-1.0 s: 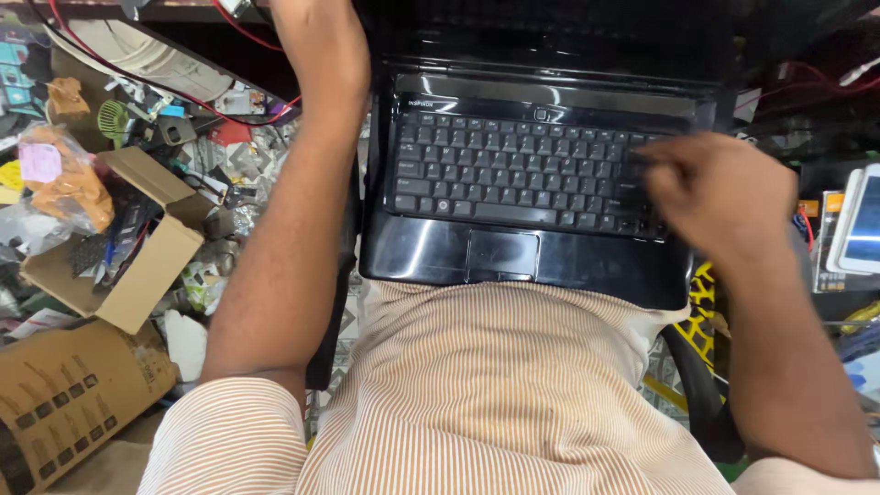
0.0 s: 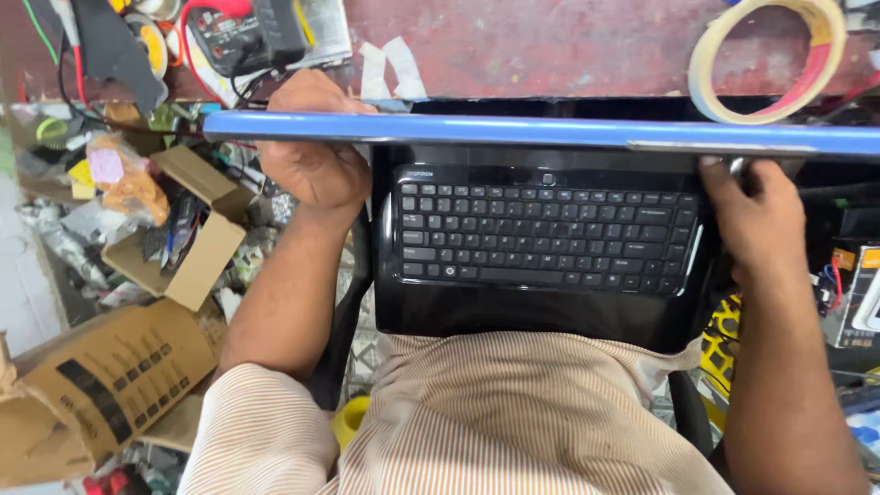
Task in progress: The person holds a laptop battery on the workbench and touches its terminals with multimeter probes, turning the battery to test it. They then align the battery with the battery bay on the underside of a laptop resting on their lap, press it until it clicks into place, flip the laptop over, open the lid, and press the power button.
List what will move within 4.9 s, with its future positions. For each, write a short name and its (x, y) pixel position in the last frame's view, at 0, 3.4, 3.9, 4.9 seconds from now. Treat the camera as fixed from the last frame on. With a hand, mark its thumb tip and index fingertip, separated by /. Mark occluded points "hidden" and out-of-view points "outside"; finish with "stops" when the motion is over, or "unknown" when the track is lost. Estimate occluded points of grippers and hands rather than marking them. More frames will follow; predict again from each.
black Dell laptop with blue lid: (539, 213) (590, 166) (593, 222) (593, 222)
left hand: (289, 156)/(349, 104) (374, 76)/(510, 59) (427, 153)/(568, 142) unknown
right hand: (705, 162)/(711, 168) (740, 127)/(807, 109) (567, 269)/(582, 254) (864, 110)/(853, 121)

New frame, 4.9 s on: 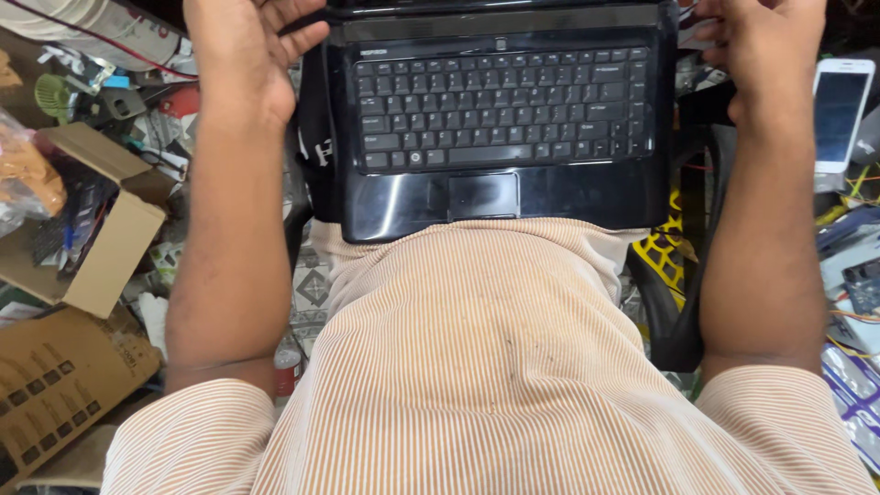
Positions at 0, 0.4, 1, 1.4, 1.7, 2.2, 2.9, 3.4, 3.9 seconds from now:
black Dell laptop with blue lid: (502, 85) (497, 86) (500, 76) (504, 75) (501, 59) outside outside outside outside
right hand: outside outside/(668, 13) outside outside outside outside outside outside outside

